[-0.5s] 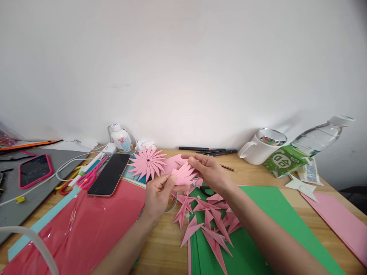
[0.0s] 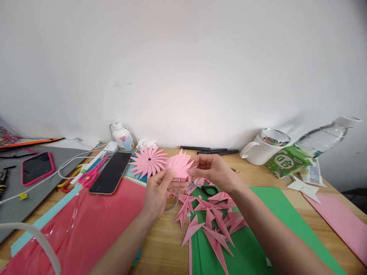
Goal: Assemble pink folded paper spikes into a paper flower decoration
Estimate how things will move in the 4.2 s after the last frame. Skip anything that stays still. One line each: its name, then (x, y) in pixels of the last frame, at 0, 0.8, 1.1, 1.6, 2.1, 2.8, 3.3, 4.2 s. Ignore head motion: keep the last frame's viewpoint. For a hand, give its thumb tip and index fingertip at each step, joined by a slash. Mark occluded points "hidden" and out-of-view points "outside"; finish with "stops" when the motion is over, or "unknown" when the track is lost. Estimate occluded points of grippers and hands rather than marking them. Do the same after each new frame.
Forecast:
partly assembled pink paper spike flower: (180, 167) (180, 166) (181, 165) (178, 167) (181, 168) (178, 171) (176, 171) (148, 163)
left hand: (176, 171)/(177, 177) (175, 179)/(177, 168) (180, 178)/(174, 164) (183, 177)/(179, 180) (186, 177)/(182, 180) (186, 178)/(185, 181) (182, 175)/(180, 177) (163, 165)/(161, 164)
right hand: (189, 174)/(190, 170) (183, 172)/(183, 166) (185, 168)/(185, 162) (179, 177)/(186, 178) (181, 172)/(188, 176) (183, 190)/(191, 181) (181, 188)/(187, 179) (182, 192)/(170, 195)

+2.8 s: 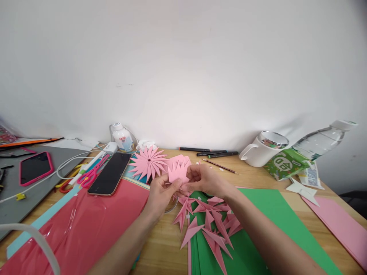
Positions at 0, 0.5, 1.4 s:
partly assembled pink paper spike flower: (178, 173) (175, 173) (148, 164)
left hand: (186, 180)/(185, 182) (182, 176)/(180, 179) (163, 166)/(161, 165)
right hand: (182, 191)/(191, 182) (181, 189)/(187, 181) (182, 193)/(170, 196)

